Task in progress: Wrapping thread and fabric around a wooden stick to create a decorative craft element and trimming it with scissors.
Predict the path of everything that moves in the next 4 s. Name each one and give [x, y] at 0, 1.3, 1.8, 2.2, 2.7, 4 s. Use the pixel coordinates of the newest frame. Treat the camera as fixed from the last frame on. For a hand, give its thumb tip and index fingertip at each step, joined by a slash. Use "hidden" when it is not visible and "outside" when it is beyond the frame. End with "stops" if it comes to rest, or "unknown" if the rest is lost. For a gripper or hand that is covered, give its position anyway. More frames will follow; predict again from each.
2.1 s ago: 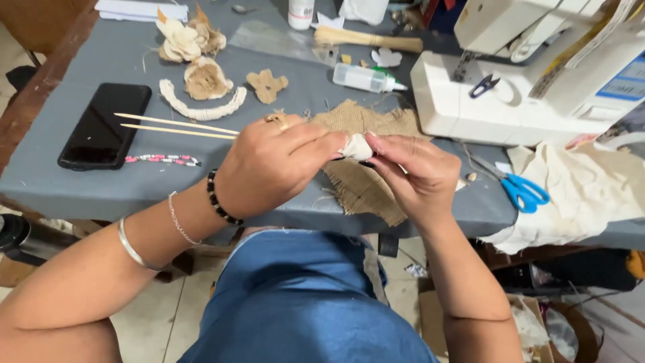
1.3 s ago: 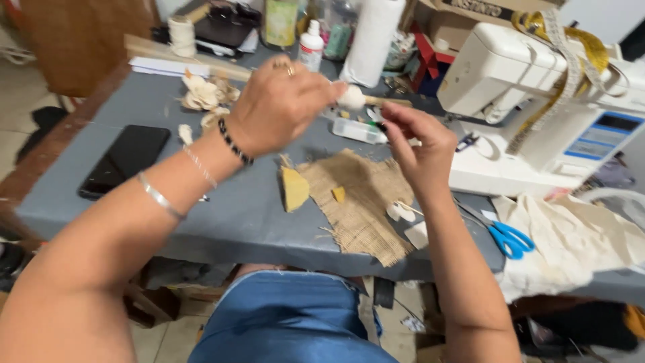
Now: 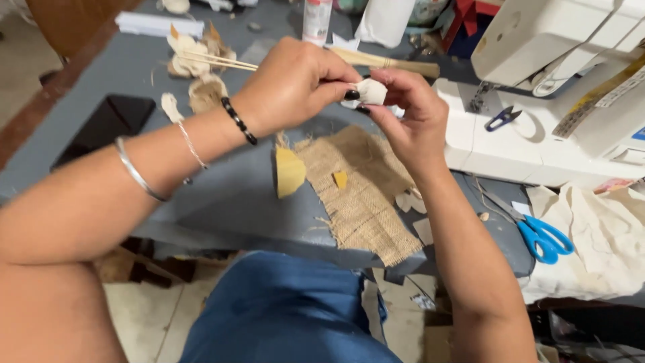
wooden skewers with white fabric bud: [367, 93] [329, 132] [320, 129] [325, 150] [314, 147] [228, 237]
left hand: [354, 87]/[360, 90] [302, 125]/[319, 123] [294, 124]/[310, 126] [292, 138]/[310, 141] [286, 140]/[300, 145] [203, 236]/[198, 238]
right hand: [366, 104]/[378, 75] [338, 143]/[345, 124] [352, 147]/[354, 110] [336, 160]/[337, 146] [327, 160]/[323, 133] [350, 111]/[352, 109]

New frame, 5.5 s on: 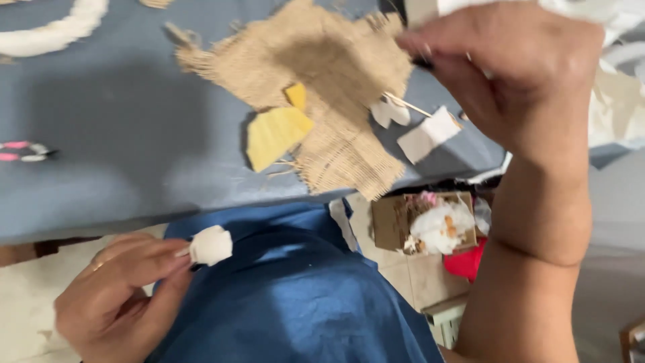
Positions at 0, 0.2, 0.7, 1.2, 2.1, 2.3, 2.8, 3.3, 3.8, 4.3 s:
wooden skewers with white fabric bud: [208, 246] [225, 246] [183, 273] [251, 231] [590, 18] [568, 20] [454, 84] [450, 143] [451, 94] [428, 111]
jute thread: hidden hidden [501, 57] [497, 67] [484, 104] [456, 116] [470, 105] [444, 98] [400, 107] [420, 126]
left hand: [190, 263]/[182, 258] [204, 258]/[201, 253] [160, 313]/[158, 290] unknown
right hand: [428, 37]/[410, 42] [498, 88]/[493, 88] [536, 64]/[531, 66] outside [482, 106]/[509, 107] [463, 126]/[476, 124] [510, 101]/[510, 102] [498, 60]/[470, 74] [408, 123]/[402, 114] [434, 114]/[439, 116]

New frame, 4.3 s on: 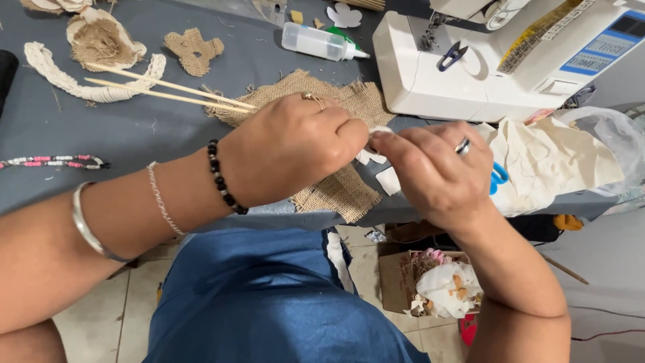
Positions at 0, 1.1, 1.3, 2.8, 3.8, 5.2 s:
wooden skewers with white fabric bud: [377, 135] [377, 144] [384, 160] [400, 160] [386, 175] [381, 131]
jute thread: [370, 144] [362, 154] [377, 140] [383, 154] [368, 166] [361, 131]
left hand: [341, 122]/[329, 152] [354, 134]/[350, 145] [368, 154]/[346, 165] [361, 157]/[363, 164] [343, 162]/[349, 166] [348, 136]/[349, 130]
right hand: [378, 135]/[382, 136] [373, 158]/[376, 157] [405, 114]/[396, 126] [385, 144]/[383, 138] [375, 156]/[368, 151] [373, 121]/[359, 120]

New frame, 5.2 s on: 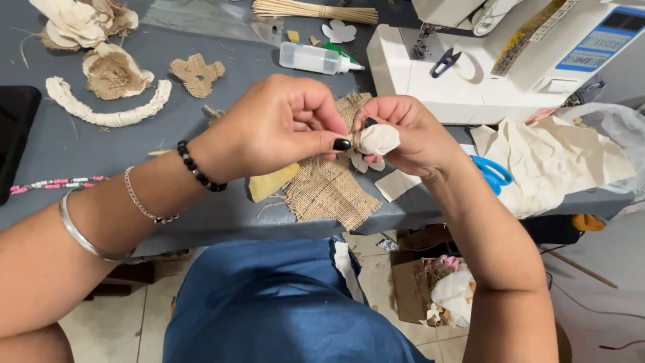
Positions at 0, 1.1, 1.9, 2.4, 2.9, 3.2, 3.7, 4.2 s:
wooden skewers with white fabric bud: [375, 139] [346, 194] [379, 182] [389, 172] [380, 205] [359, 187] [347, 194] [336, 199]
jute thread: [356, 140] [347, 189] [338, 169] [321, 235] [360, 191] [357, 207] [349, 200] hidden
left hand: [343, 145]/[343, 139] [326, 182]/[334, 186] [231, 177]/[222, 197] [266, 298]/[248, 267] [347, 202]/[359, 208] [343, 225]/[348, 232] [339, 209]/[341, 223] [339, 231]/[351, 237]
right hand: [367, 130]/[354, 129] [355, 203]/[361, 185] [368, 178]/[377, 170] [393, 182]/[409, 171] [367, 195]/[380, 184] [367, 193]/[382, 180] [352, 199]/[360, 185] [352, 206]/[353, 196]

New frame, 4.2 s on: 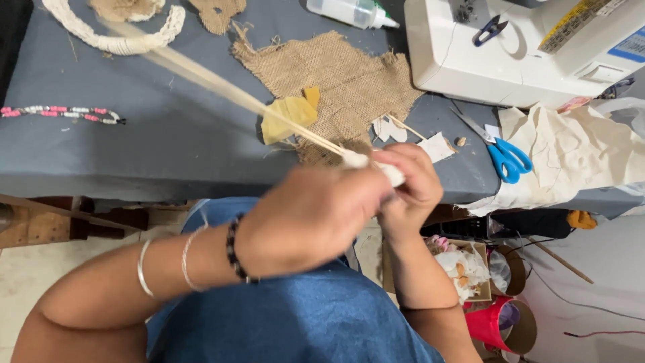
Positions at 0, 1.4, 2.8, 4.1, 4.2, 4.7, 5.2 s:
wooden skewers with white fabric bud: [357, 160] [386, 132] [356, 177] [369, 182] [366, 176] [351, 176] [344, 202]
jute thread: hidden [359, 213] [369, 174] [382, 175] [382, 172] [361, 177] [329, 200]
left hand: [365, 192]/[374, 201] [277, 279]/[270, 298] [337, 242]/[336, 183] [336, 209]/[328, 202] [326, 195]/[340, 164] [337, 166]/[326, 170] [334, 162]/[318, 186]
right hand: [373, 170]/[375, 159] [402, 152]/[406, 140] [375, 186]/[379, 166] [391, 184]/[404, 155] [392, 183]/[410, 158] [367, 190]/[384, 174] [333, 193]/[348, 188]

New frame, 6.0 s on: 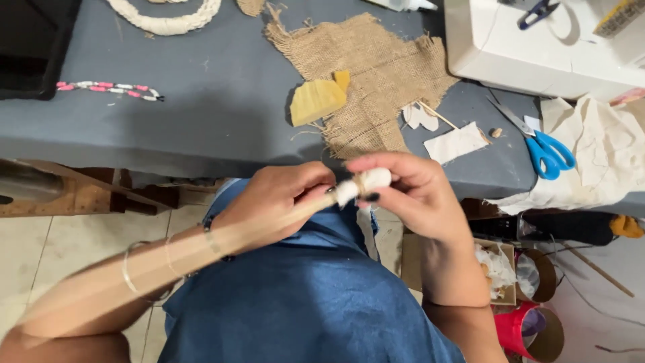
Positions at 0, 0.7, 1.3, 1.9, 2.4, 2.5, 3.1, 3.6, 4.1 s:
wooden skewers with white fabric bud: [349, 191] [330, 183] [364, 135] [346, 148] [337, 161] [333, 169] [318, 191] [341, 166] [330, 196]
jute thread: [360, 186] [343, 180] [324, 192] [349, 169] [350, 172] [347, 176] [323, 182] [342, 200] [319, 168]
left hand: [325, 187]/[333, 186] [318, 132]/[326, 147] [272, 251]/[283, 250] [338, 176]/[346, 176] [332, 186]/[342, 188] [332, 181]/[335, 185] [305, 164]/[299, 168] [324, 237]/[320, 252] [276, 119]/[277, 134]
right hand: [361, 193]/[351, 162] [352, 190]/[358, 171] [384, 151]/[386, 134] [361, 163]/[376, 148] [354, 179]/[360, 155] [356, 182]/[356, 158] [342, 200]/[341, 181] [360, 178]/[367, 161] [350, 198]/[347, 183]

